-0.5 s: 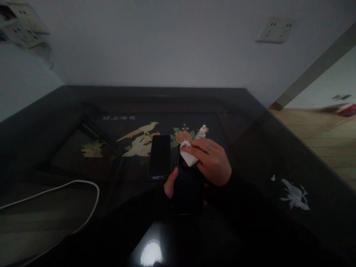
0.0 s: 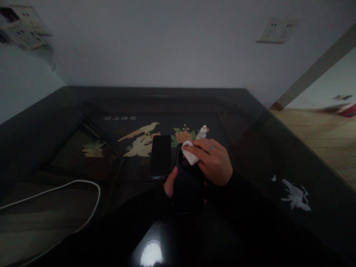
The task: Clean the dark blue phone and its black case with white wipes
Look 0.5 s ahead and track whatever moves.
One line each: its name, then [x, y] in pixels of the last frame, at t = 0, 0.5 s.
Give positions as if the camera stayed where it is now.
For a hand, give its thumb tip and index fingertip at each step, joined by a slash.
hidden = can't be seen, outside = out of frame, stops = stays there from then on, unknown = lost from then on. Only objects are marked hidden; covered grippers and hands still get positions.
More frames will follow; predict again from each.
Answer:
folded white wipe: [190, 153] [208, 144]
right hand: [194, 150]/[186, 147] [210, 144]/[200, 141]

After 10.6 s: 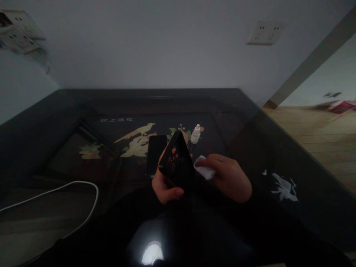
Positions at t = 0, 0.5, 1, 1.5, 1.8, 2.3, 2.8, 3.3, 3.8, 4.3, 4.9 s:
black phone case: [179, 165] [181, 165] [183, 165] [184, 165] [175, 172] [182, 173] [180, 168] [180, 169] stops
folded white wipe: [204, 168] [193, 172] [181, 208] [217, 145] [194, 165] [201, 160] [179, 194] [176, 177] [168, 170] [171, 192] [176, 194]
right hand: [208, 172]/[193, 170] [194, 174]/[185, 173] [181, 190]/[176, 190] [213, 142]/[211, 140] [191, 161]/[188, 160] [201, 164]/[192, 160] [190, 205]/[175, 191] [184, 194]/[170, 181] [171, 182]/[161, 168] [180, 203]/[164, 193] [186, 202]/[173, 191]

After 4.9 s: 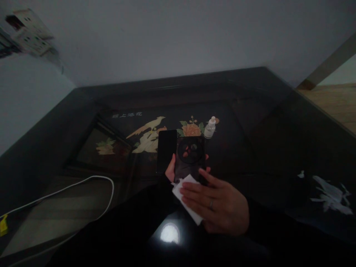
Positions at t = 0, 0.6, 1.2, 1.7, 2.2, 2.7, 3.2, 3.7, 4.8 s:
black phone case: [190, 169] [192, 170] [190, 170] [192, 170] [192, 170] [191, 169] [197, 172] [192, 171] [194, 174]
folded white wipe: [189, 199] [188, 206] [207, 180] [201, 207] [186, 201] [209, 196] [181, 169] [211, 167] [186, 209]
left hand: [176, 154]/[199, 153] [177, 154]/[204, 155] [177, 151]/[200, 151] [178, 153]/[206, 155] unknown
right hand: [201, 210]/[185, 195] [203, 229]/[185, 207] [220, 211]/[201, 188] [217, 229]/[195, 202] [196, 223]/[181, 202] [223, 226]/[202, 199] [187, 186]/[176, 170] [217, 184]/[203, 170] [202, 224]/[184, 200]

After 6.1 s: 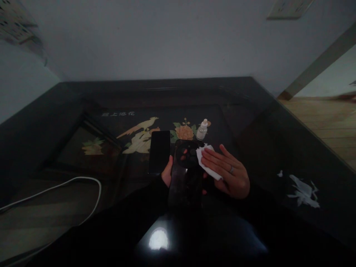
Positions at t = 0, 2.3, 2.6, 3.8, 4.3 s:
folded white wipe: [207, 161] [198, 164] [204, 151] [186, 167] [225, 143]
right hand: [215, 177]/[202, 161] [200, 163]/[191, 173] [211, 147]/[197, 149] [194, 184]/[179, 168] [229, 153]/[220, 133]

